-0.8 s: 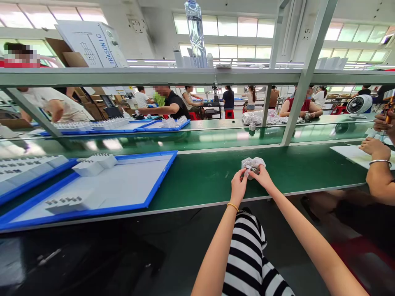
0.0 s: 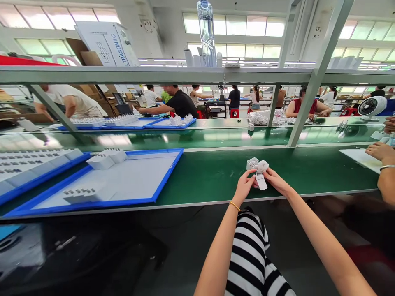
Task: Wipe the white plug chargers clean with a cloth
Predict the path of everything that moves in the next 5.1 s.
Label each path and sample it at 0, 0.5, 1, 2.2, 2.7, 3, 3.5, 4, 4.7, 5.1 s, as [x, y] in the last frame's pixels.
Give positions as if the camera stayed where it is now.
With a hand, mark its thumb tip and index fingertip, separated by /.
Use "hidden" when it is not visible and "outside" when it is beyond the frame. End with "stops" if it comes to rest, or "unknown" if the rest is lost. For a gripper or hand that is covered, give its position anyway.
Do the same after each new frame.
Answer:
white wiping cloth: [262, 167] [274, 174] [266, 190] [268, 176] [259, 170] [259, 172] [258, 174] [268, 163] [256, 162] [257, 162]
white plug charger: [261, 182] [260, 180] [260, 180] [256, 178] [256, 180] [257, 181] [257, 183] [249, 178] [228, 171] [228, 171]
left hand: [255, 177]/[257, 171] [253, 185]/[255, 167] [259, 185]/[259, 168] [263, 187]/[254, 176] [264, 188]/[257, 169] [264, 187]/[262, 179] [263, 189]/[263, 181] [253, 183]/[252, 170] [249, 182]/[248, 186] [247, 180]/[248, 182]
right hand: [263, 171]/[257, 168] [275, 169]/[274, 179] [264, 184]/[263, 194] [262, 179]/[264, 181] [264, 177]/[259, 178] [265, 179]/[259, 179] [266, 181]/[261, 184] [265, 164]/[265, 167] [253, 162]/[256, 164] [255, 164]/[256, 166]

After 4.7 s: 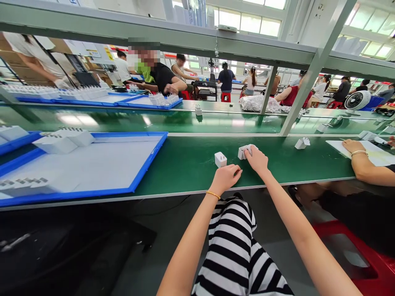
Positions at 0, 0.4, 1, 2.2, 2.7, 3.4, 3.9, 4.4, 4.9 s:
white wiping cloth: [248, 150] [249, 150] [249, 150] [236, 155] [238, 158] [236, 151] [241, 140] [305, 142] [303, 142]
white plug charger: [242, 153] [242, 153] [242, 153] [236, 167] [237, 167] [236, 162] [224, 157] stops
left hand: [240, 170]/[239, 174] [238, 168]/[239, 170] [236, 167]/[238, 162] [243, 173]/[239, 163] [244, 174]/[241, 162] [235, 165]/[233, 160] [240, 172]/[241, 167] [239, 172]/[238, 169] [239, 172]/[238, 170]
right hand: [245, 150]/[248, 152] [247, 151]/[247, 154] [248, 150]/[249, 155] [242, 164]/[237, 163] [244, 167]/[240, 168] [241, 157]/[237, 159] [238, 148]/[238, 147] [300, 142]/[308, 141] [299, 143]/[305, 143]

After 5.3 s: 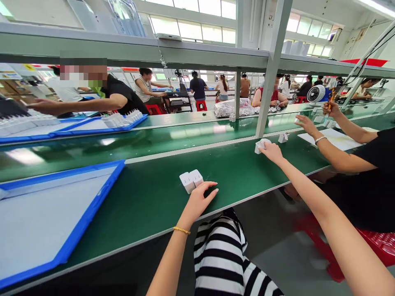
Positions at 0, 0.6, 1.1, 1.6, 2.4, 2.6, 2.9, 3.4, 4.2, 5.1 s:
white wiping cloth: [264, 144] [224, 171] [222, 175] [221, 176] [218, 178] [218, 179] [218, 180] [217, 173] [211, 166] hidden
white plug charger: [186, 182] [186, 182] [186, 182] [186, 182] [186, 182] [186, 182] [186, 182] [186, 182] [183, 177] outside
white plug charger: [196, 178] [196, 178] [196, 178] [196, 178] [196, 178] [196, 178] [196, 178] [196, 178] [191, 177] outside
white plug charger: [259, 148] [211, 191] [209, 192] [209, 193] [215, 196] [214, 197] [213, 197] [211, 189] [195, 180] [15, 244]
left hand: [216, 190]/[217, 187] [221, 193]/[213, 173] [221, 194]/[213, 173] [222, 192]/[212, 175] [224, 197]/[221, 183] [225, 196]/[222, 182] [225, 196]/[223, 186] [218, 188]/[215, 178] [203, 183]/[181, 167] [22, 251]/outside
right hand: [262, 148]/[266, 149] [225, 184]/[230, 182] [217, 185]/[224, 182] [220, 185]/[224, 186] [227, 180]/[222, 187] [228, 181]/[223, 188] [228, 181]/[224, 189] [224, 174]/[220, 178] [209, 164]/[207, 166] unknown

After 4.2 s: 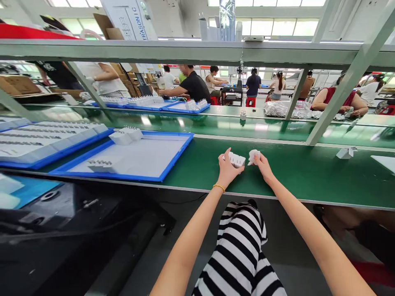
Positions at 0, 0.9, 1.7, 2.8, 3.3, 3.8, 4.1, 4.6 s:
white wiping cloth: [254, 156] hidden [251, 158] [359, 145] [319, 145] [269, 150] [260, 149] [266, 171]
white plug charger: [230, 157] [130, 160] hidden hidden hidden hidden hidden hidden
white plug charger: [235, 160] [136, 160] hidden hidden hidden hidden hidden hidden
white plug charger: [240, 162] [146, 161] hidden hidden hidden hidden hidden hidden
white plug charger: [346, 153] [346, 153] [346, 153] [344, 152] [317, 150] [272, 163] [253, 166] [255, 170]
white plug charger: hidden hidden hidden [340, 156] [313, 151] [265, 161] [249, 162] [249, 162]
left hand: [243, 168]/[230, 149] [148, 166]/[131, 152] [217, 168]/[220, 164] [251, 185]/[258, 168] [252, 183]/[257, 171] [254, 180]/[256, 171] [251, 176]/[252, 169] [252, 178]/[254, 171]

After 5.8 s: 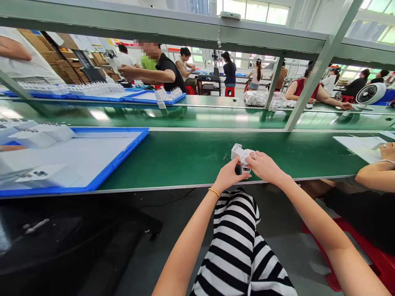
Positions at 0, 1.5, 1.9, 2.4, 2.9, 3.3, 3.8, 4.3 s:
white wiping cloth: [246, 155] [249, 158] [246, 144] [238, 146] [242, 152] [237, 155] [234, 157] [235, 161]
white plug charger: [245, 168] [244, 169] [226, 163] [215, 155] stops
white plug charger: [236, 151] [236, 151] [236, 151] [235, 154] [234, 161] [234, 167] [234, 168] [235, 170]
left hand: [250, 175]/[245, 162] [250, 177]/[246, 160] [231, 167]/[229, 155] [226, 162]/[225, 155] [236, 170]/[231, 152] [238, 175]/[232, 154] [239, 175]/[235, 159] [239, 175]/[236, 160]
right hand: [250, 163]/[246, 163] [248, 163]/[255, 166] [239, 147]/[247, 150] [231, 147]/[241, 149] [238, 156]/[241, 156] [240, 159]/[237, 161] [242, 161]/[235, 164] [237, 169]/[237, 168]

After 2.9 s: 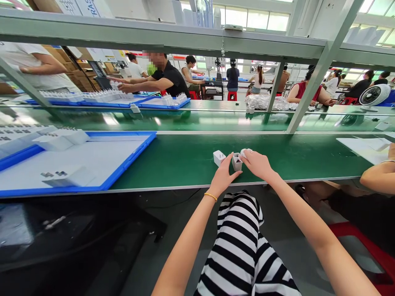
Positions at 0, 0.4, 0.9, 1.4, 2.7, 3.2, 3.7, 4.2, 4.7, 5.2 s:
white wiping cloth: [245, 154] [240, 157] [237, 159] [239, 162] [233, 151] [231, 153] [226, 153] stops
white plug charger: [237, 162] [238, 168] [238, 169] [238, 171] [232, 161] hidden hidden hidden hidden hidden
left hand: [240, 171]/[234, 153] [241, 176]/[235, 156] [243, 176]/[238, 160] [242, 176]/[239, 161] [226, 166]/[215, 148] [230, 165]/[215, 147] stops
right hand: [241, 157]/[244, 158] [244, 161]/[241, 162] [245, 162]/[239, 165] [241, 170]/[240, 169] [231, 160]/[233, 156] [225, 160]/[229, 157] [224, 159]/[229, 159] [225, 157]/[228, 158] [225, 158]/[229, 160] [225, 159]/[230, 162]

